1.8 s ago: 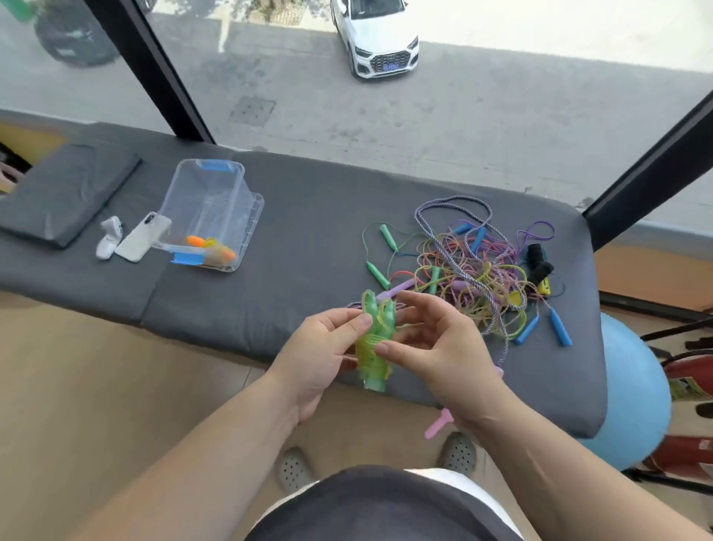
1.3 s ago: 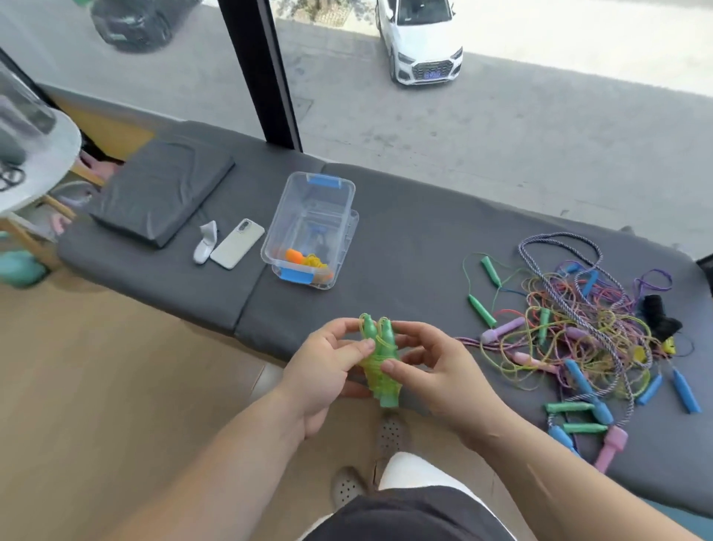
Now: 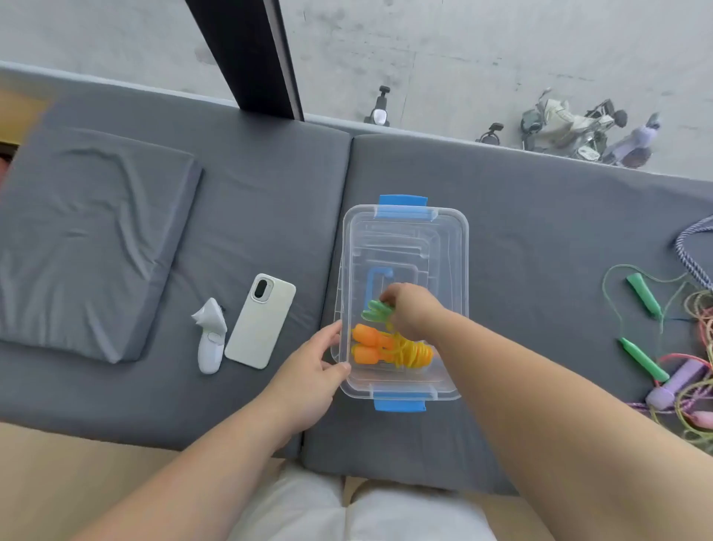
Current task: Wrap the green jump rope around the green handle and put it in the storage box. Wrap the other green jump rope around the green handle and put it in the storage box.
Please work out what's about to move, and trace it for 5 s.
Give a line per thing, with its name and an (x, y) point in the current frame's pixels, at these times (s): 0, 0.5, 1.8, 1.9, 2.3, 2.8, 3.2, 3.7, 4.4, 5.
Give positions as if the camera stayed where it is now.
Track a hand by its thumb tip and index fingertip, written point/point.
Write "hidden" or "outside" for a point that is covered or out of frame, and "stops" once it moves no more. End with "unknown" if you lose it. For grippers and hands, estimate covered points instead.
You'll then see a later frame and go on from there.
green-handled jump rope with yellow-green cord: (381, 313) (389, 307) (430, 310) stops
green jump rope with green cord: (644, 360) (644, 360) (644, 360) (644, 360) (648, 364) (595, 366) (629, 379) outside (672, 439) (688, 430)
green handle of another jump rope: (643, 293) (643, 293) (643, 293) (643, 293) (643, 293) (618, 291) (650, 365) outside (641, 467) (641, 467)
left hand: (343, 362)/(345, 316) (359, 362)/(345, 311) outside outside (689, 368)/(660, 343) (634, 364)/(611, 345) (659, 379)/(668, 370) outside outside outside
right hand: (400, 315)/(381, 298) (390, 315)/(380, 294) outside outside outside/(701, 355) (648, 337)/(633, 318) outside/(698, 391) outside outside outside

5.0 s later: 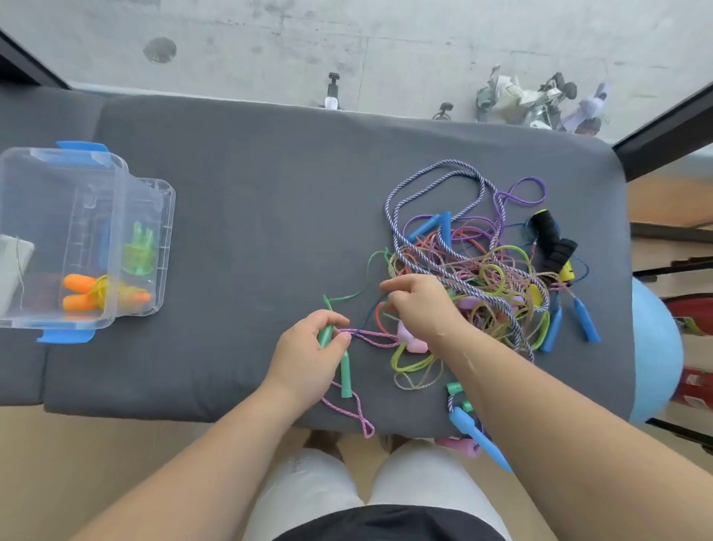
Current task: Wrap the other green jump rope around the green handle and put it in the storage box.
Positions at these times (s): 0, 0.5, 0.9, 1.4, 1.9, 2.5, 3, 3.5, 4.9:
green jump rope with green cord: (326, 334) (578, 435) outside outside outside outside outside outside outside
left hand: (343, 331)/(349, 327) (601, 435)/(556, 420) (575, 475)/(536, 505) unknown
right hand: (401, 296)/(384, 287) (630, 306)/(601, 256) outside outside outside outside outside (666, 438)/(668, 456) outside

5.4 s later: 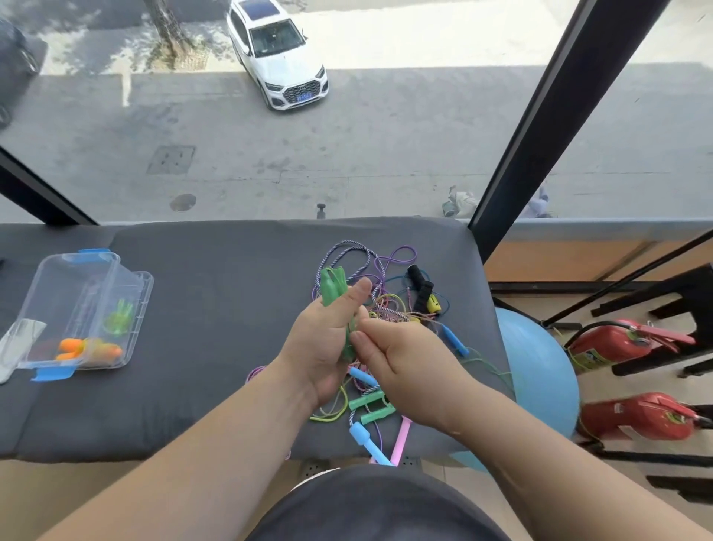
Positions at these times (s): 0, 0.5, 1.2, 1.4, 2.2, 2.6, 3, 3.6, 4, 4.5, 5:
green jump rope with green cord: (338, 303) (335, 313) (366, 344) (374, 337) (373, 337) (372, 335) (369, 332) (384, 360) (374, 342) (383, 315) (369, 349)
left hand: (371, 284)/(353, 314) (334, 268)/(349, 300) (380, 362)/(379, 314) (383, 358)/(377, 327) (393, 357)/(360, 338) (385, 357)/(368, 333) (378, 352)/(358, 336) (391, 390)/(373, 357) (381, 362)/(363, 340) (389, 333)/(368, 314) (370, 366)/(354, 348)
right hand: (353, 335)/(370, 357) (331, 341)/(345, 331) (375, 355)/(393, 336) (387, 349)/(383, 328) (389, 328)/(370, 314) (398, 314)/(383, 304) (403, 325)/(396, 315) (412, 336)/(420, 345) (400, 325)/(417, 342) (416, 326)/(417, 343) (384, 325)/(399, 336)

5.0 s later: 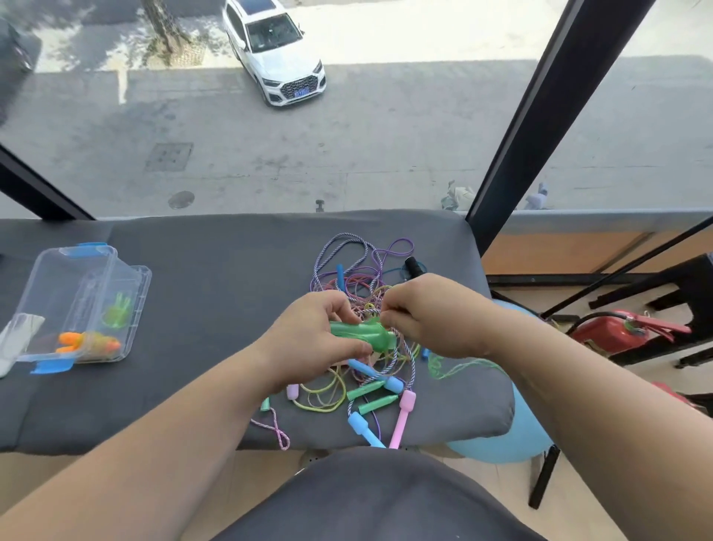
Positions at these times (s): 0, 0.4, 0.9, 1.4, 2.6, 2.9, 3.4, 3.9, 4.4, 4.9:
green jump rope with green cord: (365, 335) (361, 301) (379, 337) (356, 323) (359, 301) (372, 292) (398, 374) (370, 294) (397, 327) (387, 347)
left hand: (367, 351)/(350, 334) (362, 311)/(342, 305) (377, 347)/(364, 327) (367, 337)/(345, 323) (363, 310)/(344, 304) (372, 300)/(353, 293) (396, 391)/(382, 363) (369, 305)/(351, 299) (389, 334)/(380, 320) (384, 356)/(373, 334)
right hand: (380, 310)/(395, 321) (392, 312)/(399, 320) (403, 324)/(417, 336) (378, 315)/(389, 331) (382, 309)/(388, 324) (395, 317)/(393, 324) (400, 334)/(409, 334) (396, 312)/(399, 322) (406, 329)/(406, 337) (385, 321)/(383, 322)

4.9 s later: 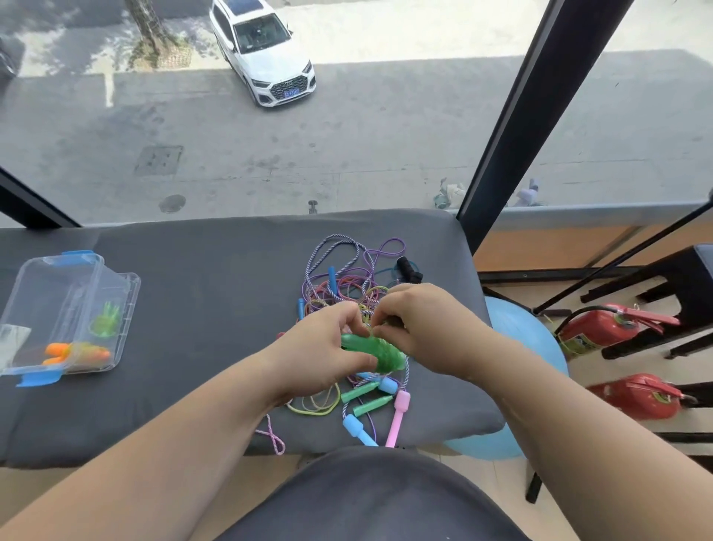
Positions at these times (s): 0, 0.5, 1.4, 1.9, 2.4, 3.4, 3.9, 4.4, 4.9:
green jump rope with green cord: (375, 351) (365, 297) (378, 381) (359, 315) (389, 291) (355, 334) (353, 326) (383, 302) (375, 327)
left hand: (373, 360)/(362, 339) (355, 302)/(345, 296) (368, 382)/(367, 365) (353, 319)/(341, 314) (376, 300)/(372, 285) (364, 323)/(352, 317) (355, 320)/(358, 325) (390, 300)/(375, 300) (384, 318)/(377, 325)
right hand: (373, 325)/(372, 326) (389, 333)/(380, 321) (373, 346)/(395, 345) (375, 331)/(375, 339) (386, 336)/(384, 338) (371, 324)/(372, 324) (373, 331)/(370, 318) (391, 293)/(394, 288) (396, 341)/(390, 347)

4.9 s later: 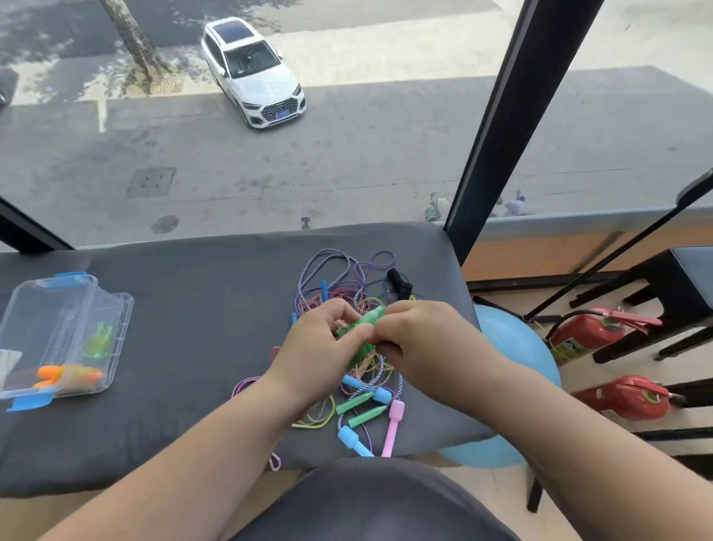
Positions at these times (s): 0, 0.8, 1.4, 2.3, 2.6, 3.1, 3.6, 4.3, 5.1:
green jump rope with green cord: (361, 332) (362, 334) (364, 335) (355, 318) (361, 309) (384, 307) (404, 292) (281, 358) (13, 394)
left hand: (369, 323)/(363, 330) (394, 336)/(371, 333) (387, 337)/(365, 330) (370, 324)/(362, 312) (378, 316)/(372, 306) (391, 300)/(393, 300) (401, 282)/(407, 282) (273, 346)/(285, 337) (16, 384)/(26, 371)
right hand: (381, 344)/(376, 350) (384, 323)/(395, 315) (393, 325)/(400, 315) (379, 318)/(380, 318) (384, 304)/(380, 309) (403, 304)/(404, 309) (406, 299)/(405, 299) (284, 336)/(284, 337) outside/(17, 378)

